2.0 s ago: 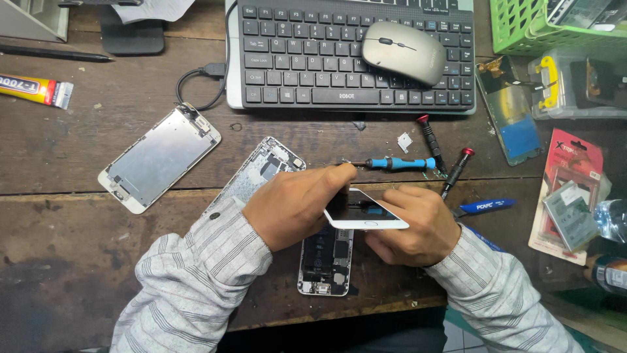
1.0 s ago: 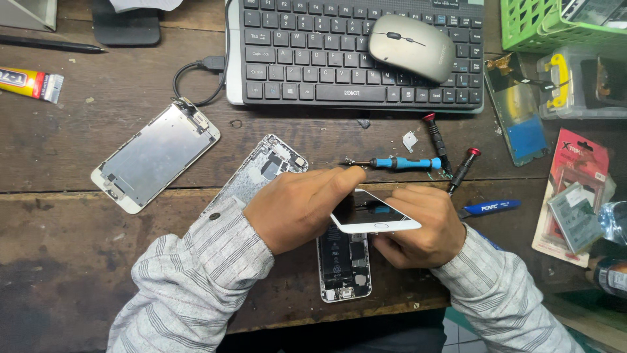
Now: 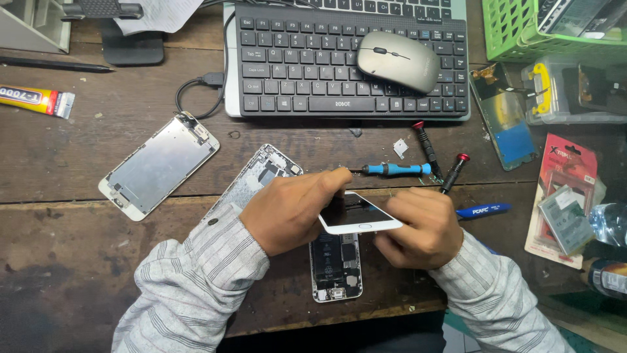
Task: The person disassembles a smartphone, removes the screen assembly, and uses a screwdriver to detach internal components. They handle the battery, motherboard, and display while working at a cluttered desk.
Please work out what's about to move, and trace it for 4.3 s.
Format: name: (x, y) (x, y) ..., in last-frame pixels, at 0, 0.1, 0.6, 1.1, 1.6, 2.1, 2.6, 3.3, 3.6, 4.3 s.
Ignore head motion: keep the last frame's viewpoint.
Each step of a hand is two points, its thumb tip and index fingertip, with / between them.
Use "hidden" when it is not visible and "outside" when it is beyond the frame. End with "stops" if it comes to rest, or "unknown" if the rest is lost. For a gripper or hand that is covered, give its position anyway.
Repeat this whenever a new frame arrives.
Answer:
right hand: (373, 227)/(390, 231) (384, 222)/(380, 216) (369, 229)/(391, 234) (366, 233)/(387, 239) (360, 227)/(387, 236) (360, 230)/(386, 234) (358, 228)/(378, 233) (364, 230)/(382, 232) (373, 233)/(392, 238) (361, 230)/(381, 234)

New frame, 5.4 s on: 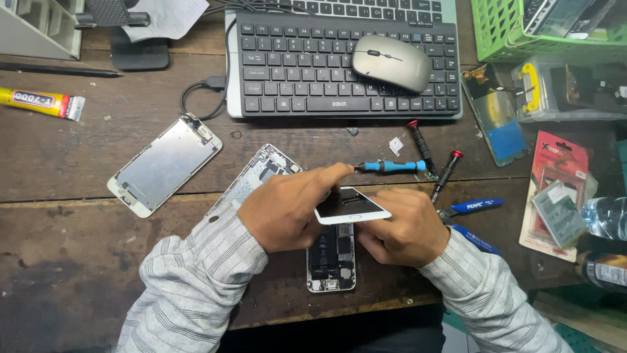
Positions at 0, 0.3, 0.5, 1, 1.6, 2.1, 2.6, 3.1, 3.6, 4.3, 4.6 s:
white-framed phone screen assembly with black glass: (351, 206) (352, 201) (353, 199) (352, 199) (345, 200) (347, 210) (353, 202) (355, 202) (352, 200) (343, 199) (315, 188)
open phone body with black battery: (331, 245) (331, 240) (330, 238) (330, 239) (330, 239) (324, 240) (325, 241) (327, 240) (329, 243) (326, 248) (318, 241)
left hand: (318, 203)/(351, 165) (318, 206)/(348, 177) (316, 204)/(343, 188) (318, 203)/(343, 189) (315, 211)/(338, 174) (305, 193)/(328, 185) (303, 186)/(327, 182) (289, 198)/(321, 189) (295, 195)/(323, 189) (301, 205)/(321, 190) (294, 199)/(306, 190)
right hand: (356, 221)/(369, 226) (363, 216)/(368, 221) (364, 214)/(363, 219) (363, 213)/(361, 215) (354, 205)/(353, 195) (356, 213)/(356, 209) (360, 203)/(363, 197) (386, 222)/(382, 191) (363, 209)/(362, 183) (314, 309)/(341, 257) (319, 290)/(336, 254)

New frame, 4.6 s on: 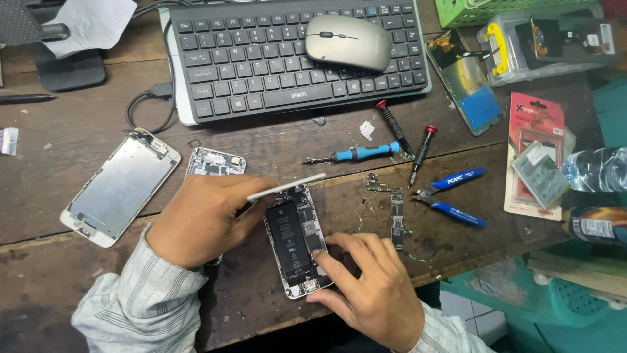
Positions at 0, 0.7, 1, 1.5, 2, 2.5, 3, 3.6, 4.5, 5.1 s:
white-framed phone screen assembly with black glass: (286, 188) (294, 179) (293, 178) (293, 180) (290, 181) (290, 181) (299, 179) (300, 183) (300, 174) (308, 185)
small metal cover plate: hidden hidden hidden hidden hidden hidden hidden (344, 217) (341, 187) (295, 205)
left hand: (266, 203)/(277, 192) (269, 197)/(268, 198) (268, 196)/(266, 199) (271, 198)/(274, 194) (269, 198)/(274, 193) (269, 200)/(271, 197) (269, 200)/(260, 201) (269, 202)/(266, 196) (272, 199)/(257, 201) (268, 203)/(258, 205)
right hand: (304, 296)/(318, 254) (358, 206)/(358, 205) (358, 203)/(358, 200) (367, 204)/(361, 195) (362, 202)/(367, 199) (437, 158)/(437, 159) (326, 194)/(319, 195) (348, 215)/(355, 211) (349, 185)/(340, 180) (298, 202)/(300, 194)

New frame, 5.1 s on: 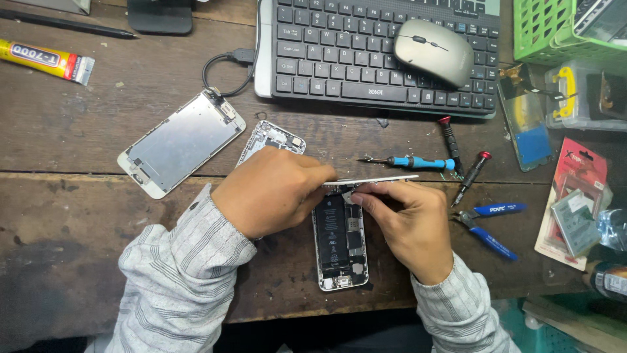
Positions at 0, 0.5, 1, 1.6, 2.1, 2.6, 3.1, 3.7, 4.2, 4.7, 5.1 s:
small metal cover plate: (350, 198) (352, 197) (347, 198) (347, 198) (383, 212) (352, 201) (351, 200) (349, 200) (353, 200) (352, 197) (354, 195)
right hand: (354, 196)/(357, 189) (367, 202)/(358, 187) (350, 203)/(354, 190) (352, 202)/(354, 191) (389, 210)/(395, 206) (353, 195)/(360, 190) (356, 207)/(361, 188) (354, 203)/(353, 192) (364, 208)/(359, 193) (359, 215)/(356, 197) (357, 214)/(359, 196)

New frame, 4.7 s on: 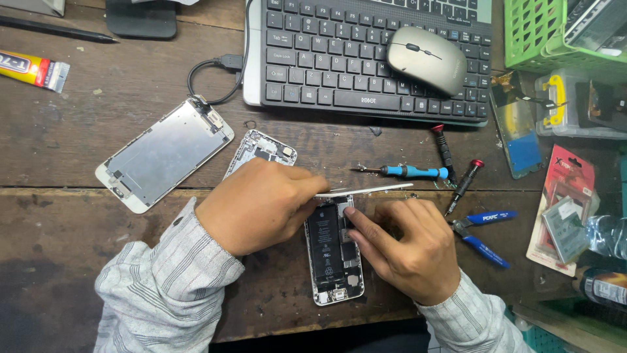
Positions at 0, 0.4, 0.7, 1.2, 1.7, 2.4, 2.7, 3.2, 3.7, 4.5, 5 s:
white-framed phone screen assembly with black glass: (361, 191) (361, 188) (351, 171) (352, 171) (350, 170) (345, 155) stops
left hand: (314, 205)/(304, 203) (316, 203)/(310, 199) (318, 197)/(331, 160) (318, 196)/(333, 163) (319, 198)/(332, 156) (320, 190)/(318, 134) (322, 190)/(320, 133) stops
right hand: (350, 228)/(348, 211) (348, 228)/(351, 209) (352, 223)/(353, 210) (350, 221)/(358, 202) (348, 216)/(352, 197) (346, 215)/(351, 210) (353, 211)/(357, 210) (344, 201)/(351, 198) (351, 198)/(354, 196) (361, 206)/(365, 199) (347, 202)/(350, 200)

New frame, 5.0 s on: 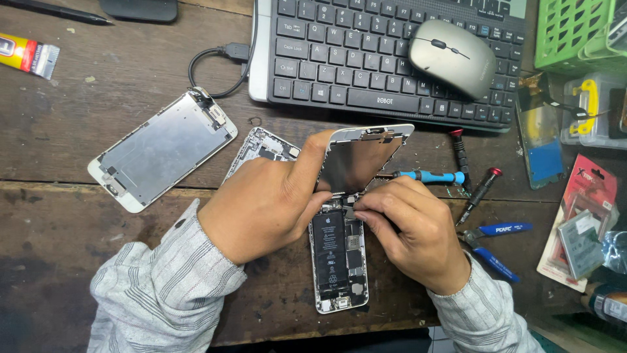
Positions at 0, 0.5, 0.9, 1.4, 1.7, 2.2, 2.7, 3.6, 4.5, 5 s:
white-framed phone screen assembly with black glass: (361, 159) (361, 159) (362, 160) (361, 159) (362, 159) (361, 161) (375, 175) (375, 179) stops
left hand: (328, 197)/(334, 133) (329, 196)/(334, 133) (329, 197)/(334, 134) (327, 196)/(334, 134) (327, 196)/(337, 134) (328, 196)/(337, 136) (327, 202)/(320, 185) (323, 202)/(324, 187) (323, 202)/(317, 192) (323, 204)/(322, 188)
right hand: (357, 210)/(360, 209) (352, 215)/(355, 204) (361, 213)/(355, 204) (358, 220)/(347, 213) (378, 206)/(365, 203) (349, 215)/(356, 209) (349, 218)/(350, 210) (348, 229)/(348, 215) (353, 219)/(355, 206) (354, 217)/(342, 210)

